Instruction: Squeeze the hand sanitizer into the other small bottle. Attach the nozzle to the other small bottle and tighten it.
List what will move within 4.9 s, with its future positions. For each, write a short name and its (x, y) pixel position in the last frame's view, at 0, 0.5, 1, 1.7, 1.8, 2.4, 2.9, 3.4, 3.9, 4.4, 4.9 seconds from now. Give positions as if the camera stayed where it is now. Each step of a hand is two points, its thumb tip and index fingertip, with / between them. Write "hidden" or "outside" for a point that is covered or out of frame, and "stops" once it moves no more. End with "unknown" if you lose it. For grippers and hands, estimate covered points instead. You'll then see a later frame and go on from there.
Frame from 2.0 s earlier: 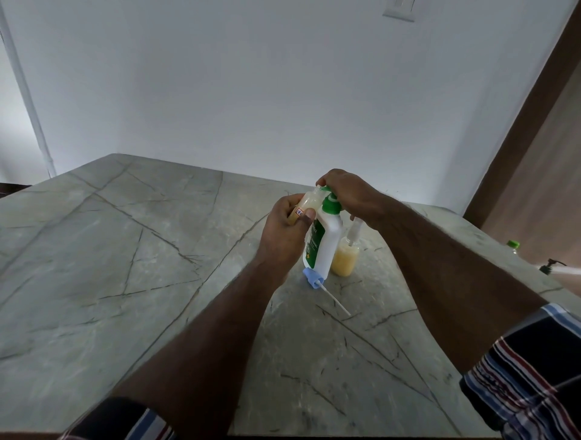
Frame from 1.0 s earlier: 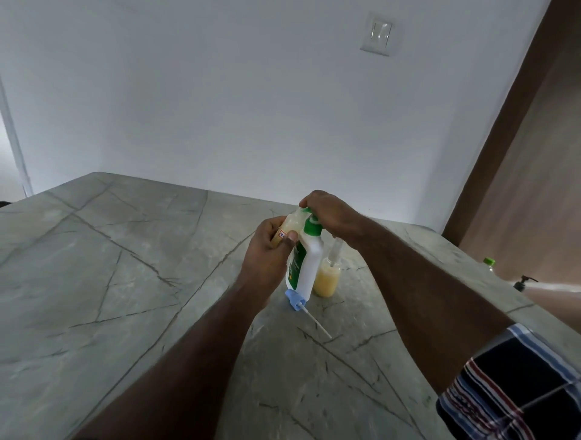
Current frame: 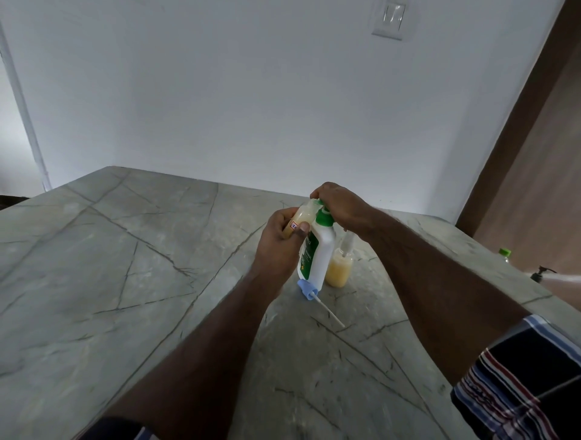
small clear bottle with red label: (299, 220) (299, 220) (299, 219) (298, 227) (299, 233) (292, 260) (289, 264) (291, 266) stops
blue spray nozzle with tube: (309, 290) (309, 290) (309, 290) (309, 290) (309, 290) (309, 290) (301, 288) (329, 213) (324, 189) (320, 178) (305, 212)
white sanitizer bottle with green pump: (317, 250) (316, 250) (316, 250) (322, 264) stops
left hand: (301, 221)/(299, 211) (303, 221)/(300, 212) (302, 220)/(300, 210) (302, 228)/(297, 219) (303, 233)/(298, 224) (299, 261)/(285, 246) (294, 265)/(280, 250) (297, 263)/(285, 251) (298, 264)/(286, 247) stops
right hand: (324, 200)/(316, 203) (326, 200)/(316, 200) (318, 188)/(316, 196) (329, 172)/(328, 190) (341, 168)/(344, 181) (311, 279)/(322, 271) (295, 291)/(309, 277) (332, 219)/(332, 206) (328, 193)/(322, 171) (326, 185)/(323, 163) (307, 216)/(306, 200)

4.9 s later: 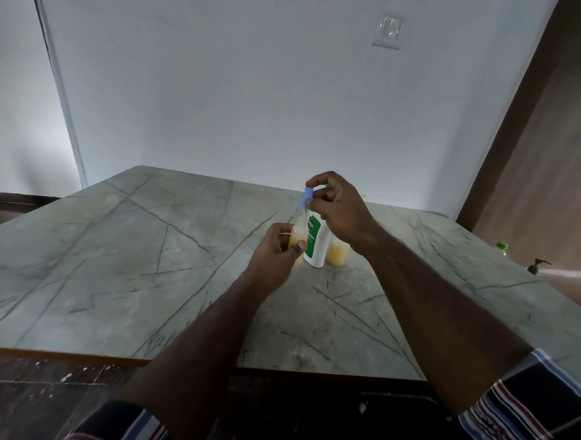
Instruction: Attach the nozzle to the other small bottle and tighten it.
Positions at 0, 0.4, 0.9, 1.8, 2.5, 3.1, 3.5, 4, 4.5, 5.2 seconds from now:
small clear bottle with red label: (298, 241) (297, 240) (295, 240) (296, 238) (295, 237) (299, 237) (303, 237) (365, 240) (361, 246) (357, 247)
blue spray nozzle with tube: (307, 198) (303, 216) (302, 213) (302, 212) (301, 208) (305, 212) (307, 210) (375, 211) (367, 221) (362, 225)
left hand: (301, 239)/(292, 226) (302, 238)/(295, 227) (299, 237)/(292, 224) (301, 235)/(291, 222) (301, 233)/(291, 221) (307, 234)/(295, 224) (310, 236)/(299, 225) (329, 242)/(300, 221) (330, 253)/(307, 222) (321, 252)/(301, 224)
right hand: (308, 200)/(307, 187) (307, 209)/(300, 201) (299, 212)/(298, 200) (298, 211)/(298, 193) (291, 213)/(297, 185) (300, 214)/(307, 186) (303, 219)/(308, 192) (368, 215)/(374, 193) (364, 227)/(364, 203) (358, 236)/(361, 204)

